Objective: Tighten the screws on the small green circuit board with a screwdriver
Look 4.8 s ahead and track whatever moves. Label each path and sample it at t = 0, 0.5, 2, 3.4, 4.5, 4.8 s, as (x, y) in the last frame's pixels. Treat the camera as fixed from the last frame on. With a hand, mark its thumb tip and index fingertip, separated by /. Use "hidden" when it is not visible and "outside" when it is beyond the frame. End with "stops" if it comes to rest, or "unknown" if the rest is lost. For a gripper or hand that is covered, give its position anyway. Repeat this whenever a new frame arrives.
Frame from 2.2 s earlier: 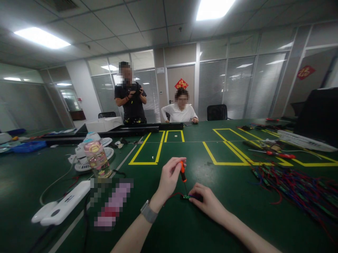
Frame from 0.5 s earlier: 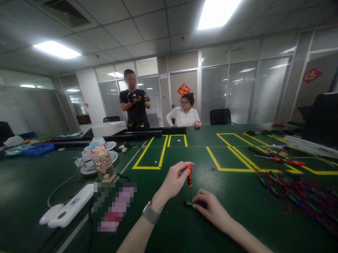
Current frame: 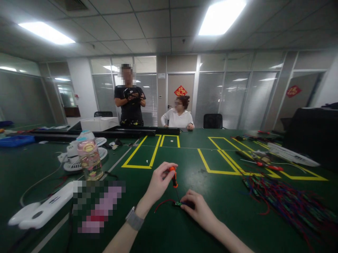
left hand: (175, 171)/(179, 167) (177, 171)/(181, 168) (177, 173)/(180, 168) (179, 175)/(183, 168) (180, 177)/(182, 170) (181, 177)/(180, 169)

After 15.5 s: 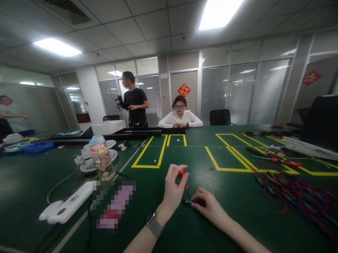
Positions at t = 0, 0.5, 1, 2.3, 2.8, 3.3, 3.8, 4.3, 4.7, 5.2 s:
left hand: (185, 173)/(187, 167) (184, 172)/(186, 166) (186, 174)/(189, 167) (183, 172)/(187, 165) (184, 173)/(187, 166) (187, 175)/(189, 169) (184, 173)/(188, 165) (184, 172)/(183, 164) stops

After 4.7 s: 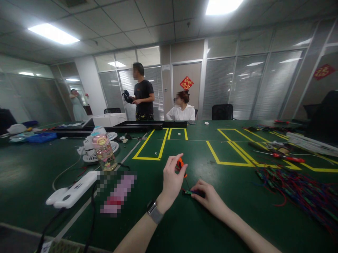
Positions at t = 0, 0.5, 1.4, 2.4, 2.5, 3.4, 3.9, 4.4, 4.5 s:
orange and black screwdriver: (184, 172) (184, 173) (185, 173) (190, 176) (191, 176) (184, 173) stops
left hand: (185, 165)/(184, 155) (184, 165)/(184, 155) (185, 166)/(185, 155) (191, 170)/(193, 160) (191, 171)/(195, 161) (187, 165)/(183, 158) stops

